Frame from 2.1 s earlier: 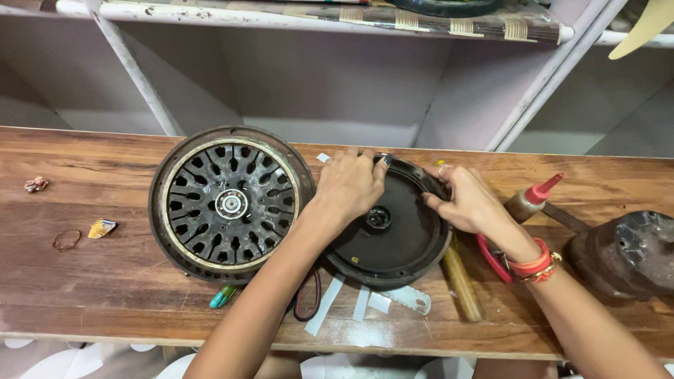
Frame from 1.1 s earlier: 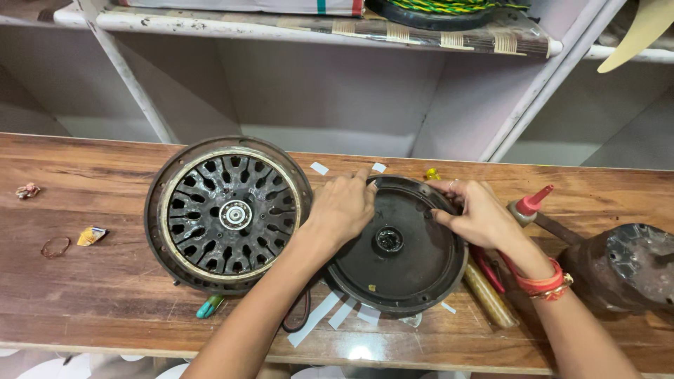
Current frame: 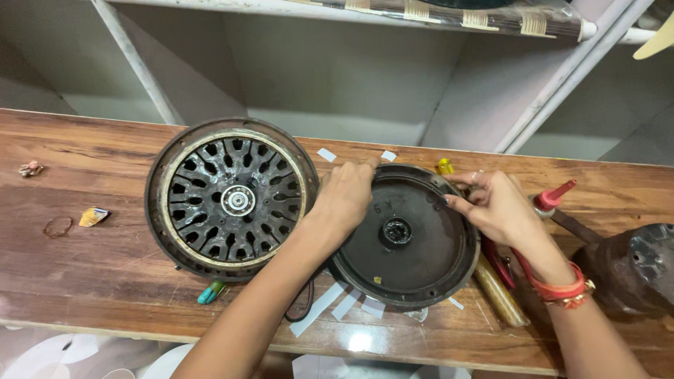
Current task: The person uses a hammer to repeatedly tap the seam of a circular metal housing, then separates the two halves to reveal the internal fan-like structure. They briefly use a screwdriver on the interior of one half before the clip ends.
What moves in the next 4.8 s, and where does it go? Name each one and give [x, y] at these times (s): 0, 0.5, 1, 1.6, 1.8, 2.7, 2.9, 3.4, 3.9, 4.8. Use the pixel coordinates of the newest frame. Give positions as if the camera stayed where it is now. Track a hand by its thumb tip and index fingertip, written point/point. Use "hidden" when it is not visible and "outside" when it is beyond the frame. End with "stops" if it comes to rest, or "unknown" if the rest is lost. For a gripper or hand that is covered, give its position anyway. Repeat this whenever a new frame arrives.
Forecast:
yellow-handled screwdriver: [447, 168] [447, 168] [447, 168] [520, 129] [511, 144] [512, 151] [494, 159] [482, 163] [475, 164] [476, 165]
left hand: [358, 180]/[372, 156] [359, 172]/[366, 168] [354, 176]/[357, 174] [365, 187]/[364, 168] [363, 183]/[364, 171] [381, 153]/[377, 150] [360, 176]/[361, 168] [362, 177]/[364, 171] stops
right hand: [450, 202]/[448, 175] [485, 168]/[475, 151] [464, 195]/[472, 185] [504, 130]/[503, 126] [522, 139]/[511, 139] [492, 144]/[474, 162] [468, 157]/[458, 174] [455, 162]/[446, 179] stops

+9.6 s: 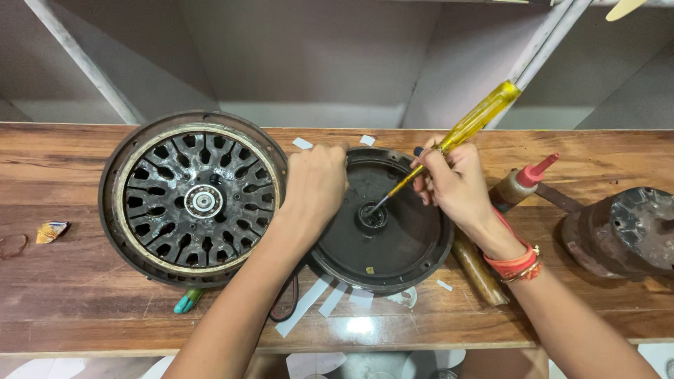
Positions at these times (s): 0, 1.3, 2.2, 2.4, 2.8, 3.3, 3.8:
yellow-handled screwdriver: [444, 146] [449, 155] [456, 156] [453, 156] [447, 155] stops
left hand: [337, 166]/[341, 151] [332, 163]/[331, 157] [339, 182]/[348, 130] [335, 173]/[344, 146] [332, 177]/[340, 146] [333, 174]/[340, 147] [334, 171]/[342, 147]

